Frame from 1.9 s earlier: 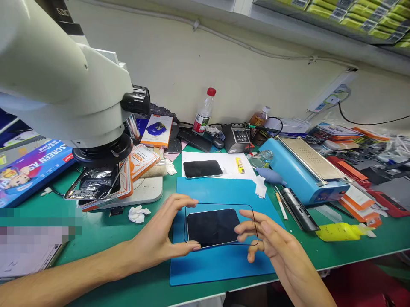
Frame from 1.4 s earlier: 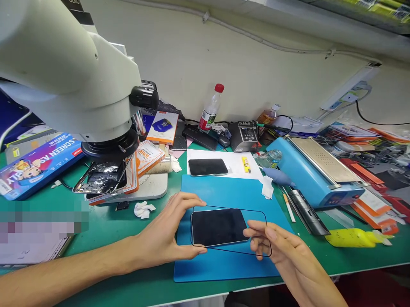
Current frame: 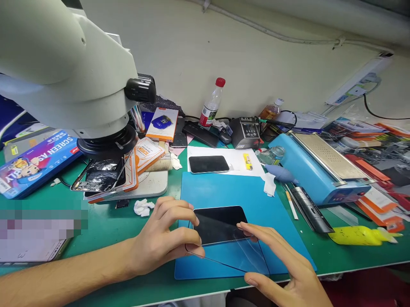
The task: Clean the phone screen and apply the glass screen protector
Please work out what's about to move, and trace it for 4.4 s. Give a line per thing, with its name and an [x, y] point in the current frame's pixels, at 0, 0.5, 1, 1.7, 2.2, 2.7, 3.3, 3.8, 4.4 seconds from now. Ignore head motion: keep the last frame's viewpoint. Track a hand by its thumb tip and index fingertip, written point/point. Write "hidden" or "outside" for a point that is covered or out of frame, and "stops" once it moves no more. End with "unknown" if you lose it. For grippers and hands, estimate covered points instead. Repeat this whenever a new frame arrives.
black-edged glass screen protector: [227, 247] [230, 249] [234, 230] [223, 224] stops
left hand: [202, 243]/[199, 240] [201, 245]/[201, 243] [210, 263]/[207, 200] [208, 257]/[200, 208] [207, 252]/[197, 207] [202, 246]/[197, 207] [200, 243]/[197, 209] [201, 242]/[198, 208] [198, 239]/[213, 232]
right hand: [244, 265]/[241, 226] [250, 268]/[245, 228] [251, 245]/[248, 211] [238, 232]/[235, 203] [239, 233]/[236, 205] [236, 232]/[233, 202] stops

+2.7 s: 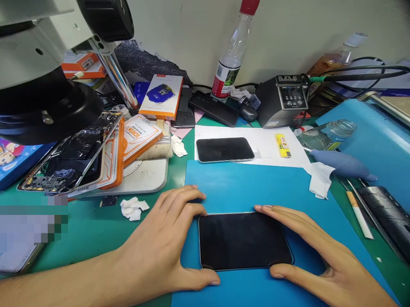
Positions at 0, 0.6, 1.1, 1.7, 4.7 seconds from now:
left hand: [213, 270]/[207, 215] [210, 263]/[207, 217] [212, 264]/[208, 216] [207, 263]/[232, 260] unknown
right hand: [268, 257]/[263, 209] [267, 258]/[262, 210] [267, 259]/[263, 209] [267, 262]/[260, 208] [271, 276]/[259, 215]

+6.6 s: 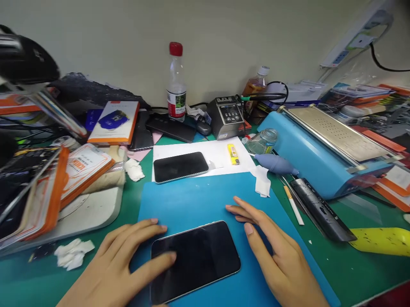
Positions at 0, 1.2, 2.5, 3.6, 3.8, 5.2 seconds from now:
left hand: [162, 291]/[170, 248] [163, 303]/[161, 217] [160, 283]/[177, 249] [161, 289]/[170, 232] [163, 293]/[170, 228] outside/[157, 225]
right hand: [246, 224]/[236, 197] outside/[177, 256] outside/[191, 268] outside/[191, 265] [215, 288]/[212, 250] [155, 226]/[147, 245]

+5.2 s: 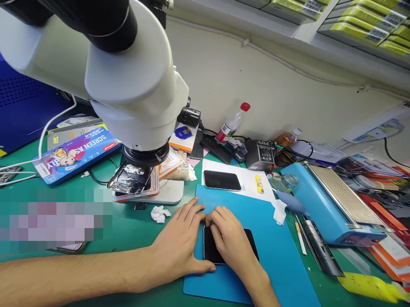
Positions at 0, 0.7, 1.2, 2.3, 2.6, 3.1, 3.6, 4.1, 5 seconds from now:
black-edged glass screen protector: [231, 246] [230, 246] [231, 246] [232, 247] [230, 246] [244, 252] [302, 286] [231, 277] [226, 273]
black-screen smartphone: [231, 246] [231, 246] [231, 246] [231, 246] [231, 246] [231, 248] [225, 235] [228, 225] [225, 225]
left hand: [213, 274]/[206, 219] [213, 272]/[209, 209] [217, 272]/[211, 214] [218, 271]/[214, 216] [216, 270]/[213, 218] [211, 264]/[214, 227] [207, 245]/[208, 217] [208, 231]/[214, 206] [209, 283]/[216, 255]
right hand: [213, 218]/[208, 228] [214, 217]/[206, 227] [215, 218]/[209, 227] [217, 220]/[210, 227] [204, 270]/[202, 220] [243, 278]/[233, 223] outside/[327, 251] outside/[251, 250] outside

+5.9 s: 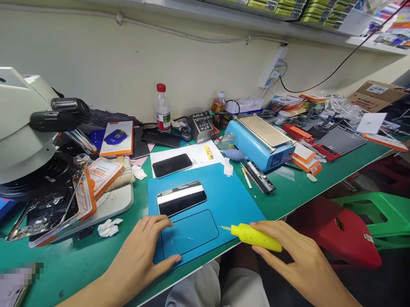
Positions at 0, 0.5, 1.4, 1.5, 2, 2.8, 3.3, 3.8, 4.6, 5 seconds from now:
yellow squeeze bottle: [255, 236] [243, 226] [218, 227] [214, 226] [192, 231] [220, 224] [231, 237] [279, 219] [294, 181] [294, 181]
left hand: [174, 248]/[172, 224] [175, 250]/[173, 226] [176, 253]/[173, 222] [177, 253]/[173, 221] [177, 255]/[172, 212] [176, 253]/[173, 213] stops
right hand: [257, 246]/[251, 227] [249, 232]/[238, 216] [225, 233]/[213, 221] [220, 231]/[208, 219] [194, 239]/[186, 227] [225, 226]/[213, 215] [240, 241]/[227, 226] [283, 222]/[277, 204] [294, 186]/[316, 179] [200, 165]/[202, 159]

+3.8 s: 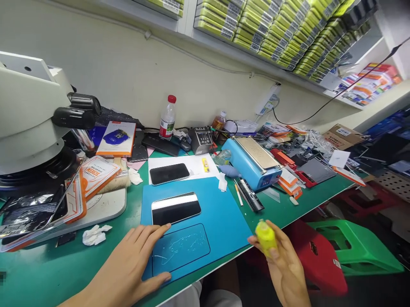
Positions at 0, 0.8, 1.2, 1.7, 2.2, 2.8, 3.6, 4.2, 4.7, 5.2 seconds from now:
yellow squeeze bottle: [266, 239] [279, 203] stops
small white wipe: hidden hidden [200, 170] [202, 186] [200, 228] [197, 235] [185, 253] [162, 264] [172, 250] [151, 272]
left hand: [165, 267]/[171, 227] [159, 261]/[171, 226] [162, 259]/[171, 226] [165, 268]/[171, 228] [163, 267]/[170, 230] [164, 265]/[170, 228] [166, 267]/[171, 229] [162, 294]/[174, 224] [155, 306]/[171, 219] outside/[169, 216]
right hand: [271, 241]/[266, 223] [280, 207]/[298, 203] [198, 177]/[200, 172] [205, 186]/[203, 187] [204, 235]/[198, 232] [204, 243]/[197, 237] [191, 261]/[184, 258] [179, 268]/[169, 266] [175, 259]/[165, 258] [165, 270]/[155, 273]

